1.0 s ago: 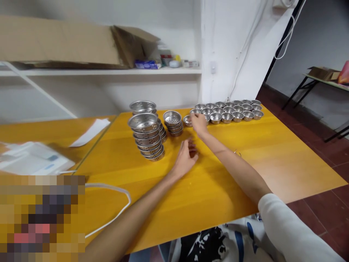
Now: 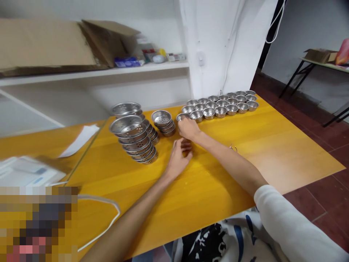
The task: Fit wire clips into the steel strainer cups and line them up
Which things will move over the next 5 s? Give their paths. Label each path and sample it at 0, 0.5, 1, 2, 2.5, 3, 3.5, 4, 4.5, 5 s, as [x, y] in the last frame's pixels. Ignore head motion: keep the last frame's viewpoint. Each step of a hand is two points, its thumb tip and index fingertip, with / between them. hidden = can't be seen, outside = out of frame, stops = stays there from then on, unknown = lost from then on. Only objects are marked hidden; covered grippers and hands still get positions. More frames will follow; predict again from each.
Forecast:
steel strainer cup: [161, 118] [160, 118] [181, 126] [195, 152] [197, 153] stops
curved wire clip: hidden hidden hidden hidden [215, 141] [199, 145] stops
left hand: [191, 151]/[187, 139] [191, 151]/[187, 140] [196, 150]/[180, 132] [201, 161]/[195, 140] [204, 165]/[196, 142] [203, 165]/[196, 145] stops
right hand: [181, 126]/[179, 125] [164, 126]/[165, 125] [183, 134]/[186, 131] [222, 144]/[220, 147] [220, 138]/[217, 141] [203, 145]/[201, 145] stops

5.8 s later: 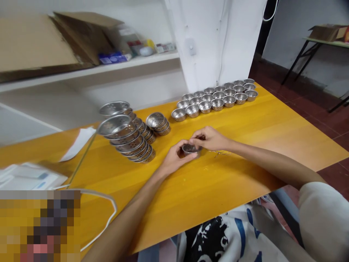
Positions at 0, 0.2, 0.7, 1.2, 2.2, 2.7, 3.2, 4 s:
steel strainer cup: [191, 148] [190, 150] [185, 153] [184, 152] [236, 99] [253, 103] stops
steel strainer cup: [155, 120] [155, 120] [155, 120] [155, 120] [155, 120] [155, 120] [155, 119] [162, 112]
curved wire clip: [191, 146] [189, 148] [186, 151] [186, 152] hidden hidden hidden hidden
left hand: [198, 155]/[193, 148] [195, 157]/[193, 149] [193, 163]/[190, 150] [193, 162]/[189, 151] [195, 149]/[189, 135] [194, 149]/[190, 138] [173, 136]/[173, 123] [169, 127]/[175, 120]
right hand: [189, 143]/[190, 145] [187, 147]/[189, 148] [185, 160]/[195, 153] [186, 157]/[194, 155] [240, 101]/[241, 104] [258, 103]/[257, 106] [253, 87]/[253, 94] [218, 142]/[214, 141]

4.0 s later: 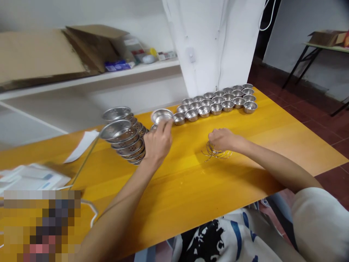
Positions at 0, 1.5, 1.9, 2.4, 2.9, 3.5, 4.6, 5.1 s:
steel strainer cup: [162, 117] [192, 156] [191, 157] [190, 157] [186, 157] [182, 158] [178, 159] [181, 157]
curved wire clip: hidden [196, 146] [195, 146] [193, 148] [191, 148] [186, 151] [182, 158] [183, 155]
left hand: [169, 131]/[175, 124] [193, 166]/[191, 147] [191, 162]/[191, 148] [189, 160]/[191, 148] [191, 165]/[190, 147] [191, 167]/[189, 152] [188, 167]/[186, 155] [189, 164]/[186, 153]
right hand: [216, 146]/[212, 145] [200, 145]/[203, 148] [201, 145]/[202, 147] [199, 146]/[198, 149] [198, 147]/[197, 149] [187, 151]/[185, 151] [179, 163]/[188, 164] [181, 158]/[188, 160]

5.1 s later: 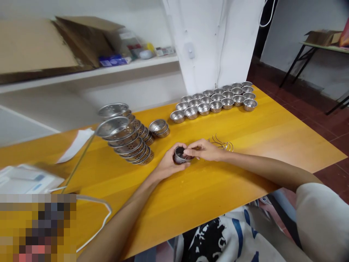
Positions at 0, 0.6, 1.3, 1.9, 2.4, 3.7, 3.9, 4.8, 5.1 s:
steel strainer cup: [182, 155] [208, 126] [240, 109] stops
steel strainer cup: [158, 127] [158, 127] [158, 127] [158, 127] [157, 126] [168, 131] [171, 134] [187, 155] [188, 155]
curved wire clip: hidden hidden hidden hidden hidden [205, 145] [204, 147] [194, 141] [194, 142]
left hand: [190, 162]/[186, 151] [192, 156]/[183, 133] [191, 155]/[190, 141] [189, 155]/[190, 144] [165, 141]/[164, 125] [171, 140]/[171, 139] [180, 142]/[174, 143] [196, 164]/[187, 143] [195, 163]/[187, 145]
right hand: [182, 155]/[188, 158] [210, 123]/[211, 120] [243, 101]/[243, 101] [232, 107]/[229, 107] unknown

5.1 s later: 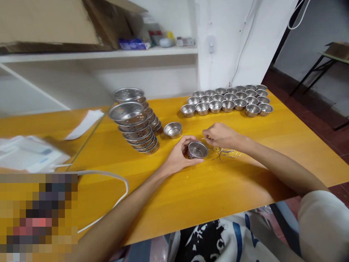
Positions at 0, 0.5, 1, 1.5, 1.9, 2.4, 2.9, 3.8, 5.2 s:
steel strainer cup: [197, 151] [197, 151] [199, 152] [198, 153] [197, 150] [191, 151] [193, 150] [241, 113] [240, 111]
steel strainer cup: [173, 130] [173, 130] [173, 130] [173, 130] [173, 130] [173, 130] [173, 130] [173, 130] [194, 139]
curved wire clip: [203, 139] [203, 141] [203, 142] [201, 143] [196, 147] [193, 149] [195, 150] hidden hidden
left hand: [202, 160]/[196, 141] [204, 161]/[199, 144] [204, 161]/[201, 147] [203, 161]/[201, 148] [201, 159]/[199, 147] [196, 162]/[198, 148] [197, 161]/[198, 147] [199, 150]/[195, 130] [199, 148]/[190, 128]
right hand: [208, 137]/[208, 140] [210, 140]/[209, 142] [209, 140]/[208, 142] [203, 143]/[205, 145] [194, 146]/[198, 150] [192, 155]/[199, 155] [192, 153]/[198, 155] [247, 107]/[246, 108] [216, 130]/[212, 130]

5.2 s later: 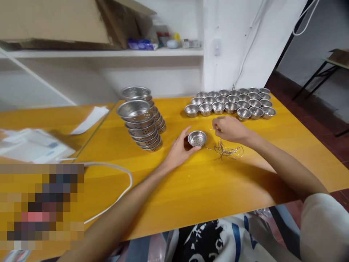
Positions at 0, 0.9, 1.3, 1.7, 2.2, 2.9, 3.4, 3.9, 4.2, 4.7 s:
steel strainer cup: [197, 139] [200, 145] [199, 145] [196, 147] [189, 148] [200, 140] [232, 115] stops
steel strainer cup: [134, 110] [134, 110] [134, 110] [134, 110] [134, 110] [134, 110] [134, 110] [134, 110] [134, 110] [111, 73]
curved wire clip: [214, 133] [204, 137] [201, 141] [196, 144] [192, 147] hidden hidden hidden hidden hidden
left hand: [201, 148]/[193, 128] [203, 152]/[198, 137] [202, 153]/[200, 140] [202, 156]/[199, 144] [198, 158]/[198, 145] [203, 150]/[197, 127] [196, 146]/[197, 132] [188, 138]/[190, 132] [128, 92]/[127, 87] [123, 80]/[110, 83]
right hand: [218, 131]/[215, 131] [205, 134]/[204, 137] [203, 136]/[199, 135] [194, 144]/[196, 145] [192, 151]/[198, 148] [201, 137]/[206, 132] [234, 108]/[232, 107] [230, 105]/[229, 103] [225, 133]/[225, 133] [223, 143]/[221, 144]

